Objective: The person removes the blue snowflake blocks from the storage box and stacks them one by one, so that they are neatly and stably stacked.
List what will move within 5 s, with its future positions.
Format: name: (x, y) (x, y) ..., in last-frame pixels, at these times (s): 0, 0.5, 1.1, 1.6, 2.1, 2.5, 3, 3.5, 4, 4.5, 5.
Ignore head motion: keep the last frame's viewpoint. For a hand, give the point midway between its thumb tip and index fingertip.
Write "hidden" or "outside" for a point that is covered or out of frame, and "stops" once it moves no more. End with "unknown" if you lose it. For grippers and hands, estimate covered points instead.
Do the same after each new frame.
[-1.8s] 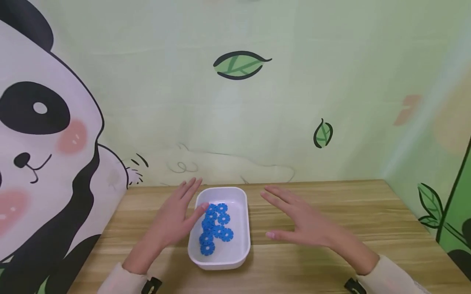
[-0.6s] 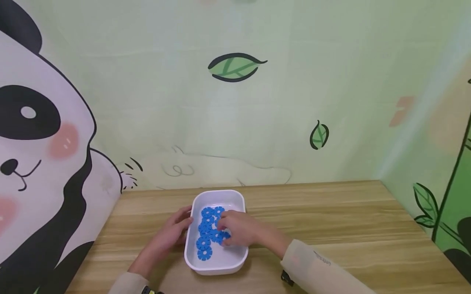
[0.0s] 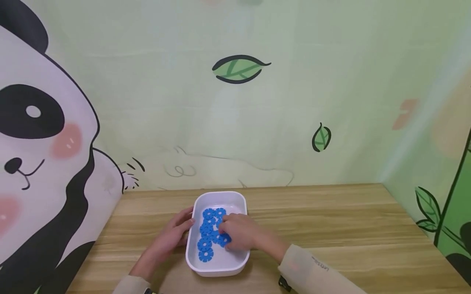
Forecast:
blue snowflake block: (224, 239) (224, 241) (224, 241) (225, 241) (225, 239) (225, 231) (256, 217) (274, 221) (274, 226) stops
right hand: (221, 235) (221, 236) (222, 236) (222, 236) (220, 235) (219, 226) (249, 213) (266, 215) (266, 220) (266, 220) (249, 210)

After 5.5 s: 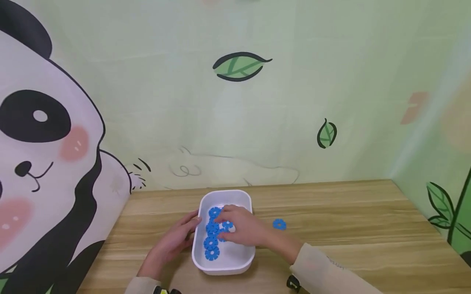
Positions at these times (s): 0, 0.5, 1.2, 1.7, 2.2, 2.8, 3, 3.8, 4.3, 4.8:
blue snowflake block: (210, 243) (210, 243) (212, 242) (211, 243) (212, 246) (214, 246) (215, 246) (210, 243) (227, 225) (252, 209)
right hand: (216, 224) (206, 233) (209, 235) (209, 237) (210, 240) (212, 240) (213, 241) (209, 236) (220, 223) (248, 206)

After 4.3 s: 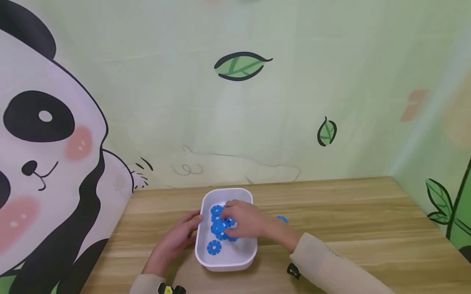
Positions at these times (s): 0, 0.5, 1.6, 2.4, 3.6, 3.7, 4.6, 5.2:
blue snowflake block: (229, 222) (254, 207) (280, 220) stops
right hand: (222, 220) (249, 204) (274, 216) (275, 216) (243, 213) (231, 219) (207, 243) (208, 242)

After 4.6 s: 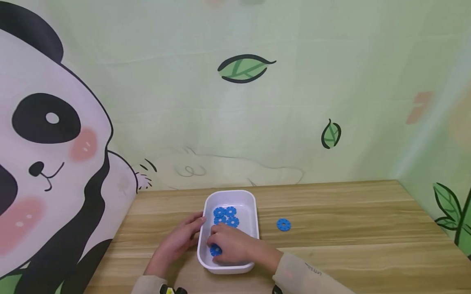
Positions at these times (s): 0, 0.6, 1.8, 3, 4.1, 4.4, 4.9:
blue snowflake block: (216, 250) (216, 250) (217, 253) (219, 253) (217, 245) (238, 224) (273, 214)
right hand: (210, 245) (210, 244) (216, 246) (217, 245) (216, 239) (235, 221) (267, 210)

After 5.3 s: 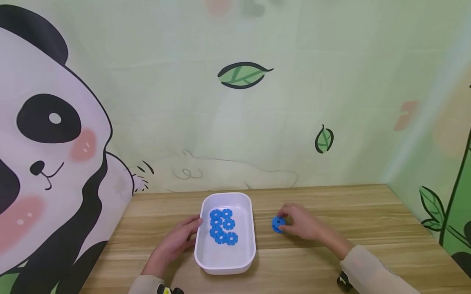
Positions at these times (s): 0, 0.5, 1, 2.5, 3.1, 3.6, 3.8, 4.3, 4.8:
right hand: (272, 217) (272, 220) (272, 220) (251, 215) (221, 226) stops

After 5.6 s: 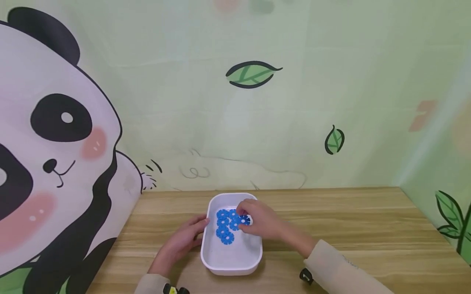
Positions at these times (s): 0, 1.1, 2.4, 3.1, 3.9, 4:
blue snowflake block: (244, 220) (286, 224) stops
right hand: (235, 215) (274, 218) (278, 222) (268, 208) (223, 223) (221, 223)

